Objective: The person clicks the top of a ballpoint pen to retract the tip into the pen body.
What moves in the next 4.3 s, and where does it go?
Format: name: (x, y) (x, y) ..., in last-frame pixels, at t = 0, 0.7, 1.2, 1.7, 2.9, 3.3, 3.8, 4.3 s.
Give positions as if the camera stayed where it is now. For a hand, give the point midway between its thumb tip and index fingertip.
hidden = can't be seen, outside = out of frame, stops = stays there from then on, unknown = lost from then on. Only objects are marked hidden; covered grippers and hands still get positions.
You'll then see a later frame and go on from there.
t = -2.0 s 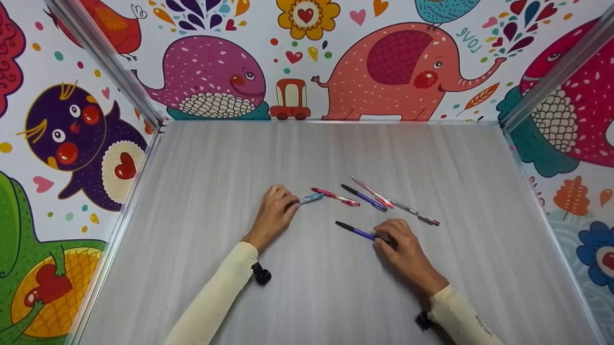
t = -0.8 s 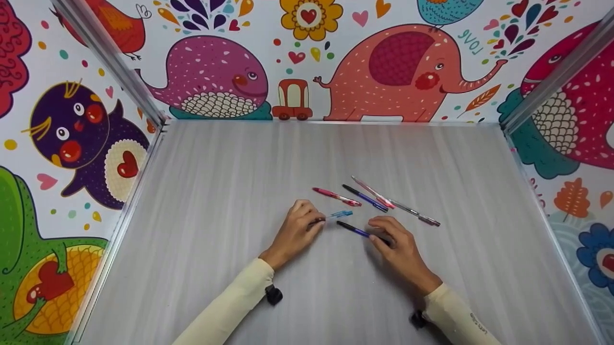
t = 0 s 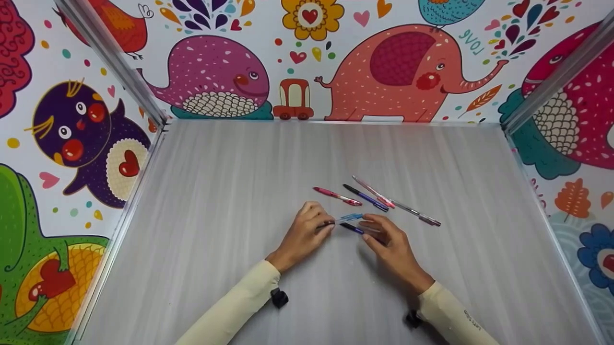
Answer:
light blue clear pen: (339, 221) (343, 223) (347, 227) (350, 232) (355, 236) stops
left hand: (334, 228) (341, 233) (345, 236) (350, 239) (358, 244) stops

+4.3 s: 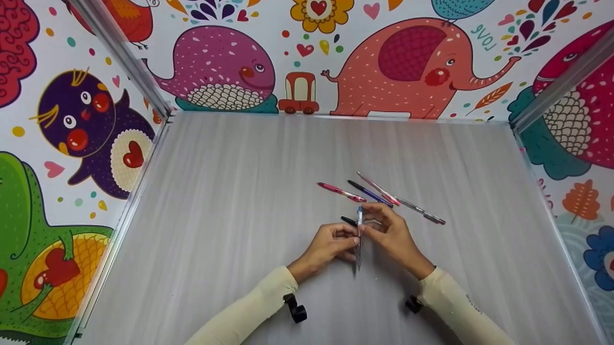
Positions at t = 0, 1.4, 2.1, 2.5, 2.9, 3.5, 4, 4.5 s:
light blue clear pen: (359, 237) (358, 239) (358, 236) (359, 232) (346, 223) (328, 217) (312, 212) (305, 210)
left hand: (360, 243) (360, 246) (359, 243) (356, 240) (345, 234) (328, 225) (313, 221) (305, 219)
right hand: (361, 222) (363, 224) (365, 221) (368, 221) (370, 221) (373, 217) (372, 213) (368, 209)

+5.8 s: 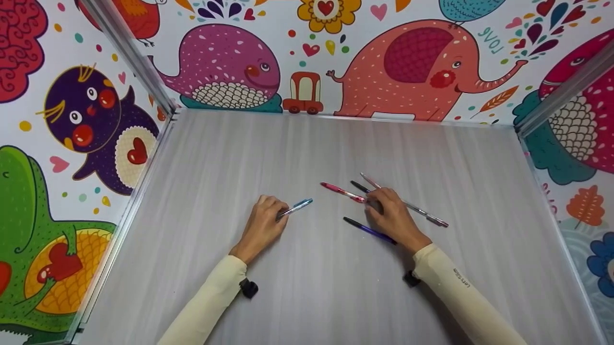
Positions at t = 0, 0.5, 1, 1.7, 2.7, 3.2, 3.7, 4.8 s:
left hand: (288, 216) (301, 210) (313, 206) (327, 203) (338, 195) (340, 195) (342, 195) (343, 201)

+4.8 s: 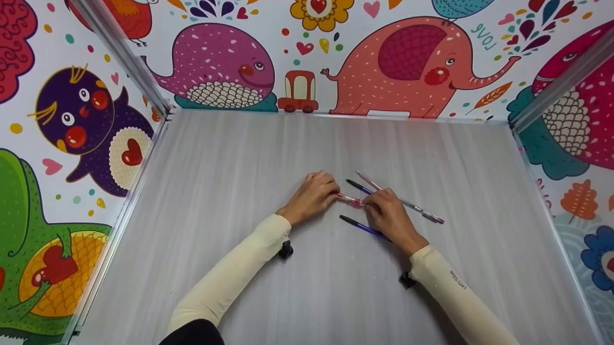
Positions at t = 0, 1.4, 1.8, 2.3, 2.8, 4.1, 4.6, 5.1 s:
red ballpoint pen: (342, 197) (352, 212) (356, 214) (358, 212) (356, 211) (357, 218) stops
left hand: (339, 199) (350, 220) (353, 221) (354, 221) (355, 222) (360, 229) stops

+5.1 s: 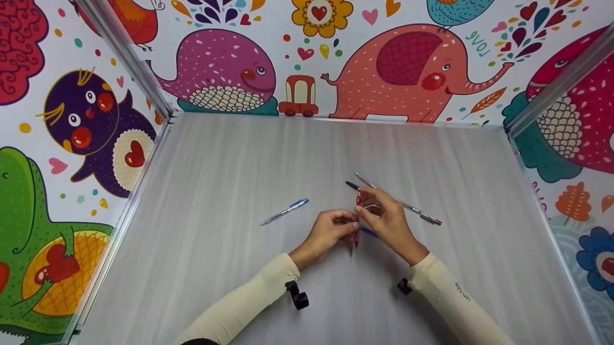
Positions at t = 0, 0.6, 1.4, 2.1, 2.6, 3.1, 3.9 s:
red ballpoint pen: (357, 219) (353, 215) (315, 189) (297, 180) (292, 182) (288, 187) (287, 189)
left hand: (359, 228) (353, 224) (316, 200) (297, 192) (289, 194) (285, 197) (285, 197)
right hand: (356, 205) (358, 203) (361, 209) (367, 212) (372, 213) (378, 210) (383, 210)

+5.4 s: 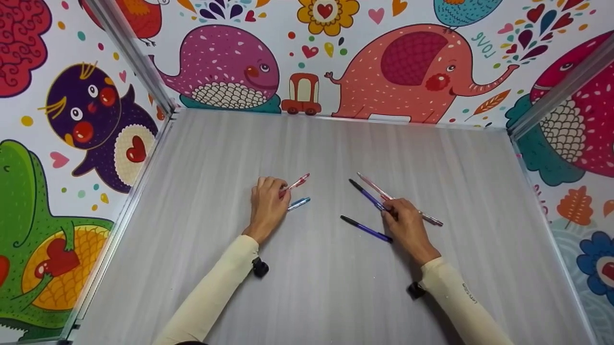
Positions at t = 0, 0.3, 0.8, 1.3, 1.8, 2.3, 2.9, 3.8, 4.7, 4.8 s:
dark blue pen with black grip: (369, 196) (367, 199) (363, 201) (355, 206) (349, 211) (347, 214) (351, 216) stops
left hand: (289, 193) (297, 196) (312, 201) (329, 207) (341, 210) (346, 213) (351, 217) (348, 219) stops
right hand: (383, 215) (382, 212) (379, 215) (373, 219) (366, 223) (363, 224) (363, 224) (365, 223) (364, 218) (365, 218)

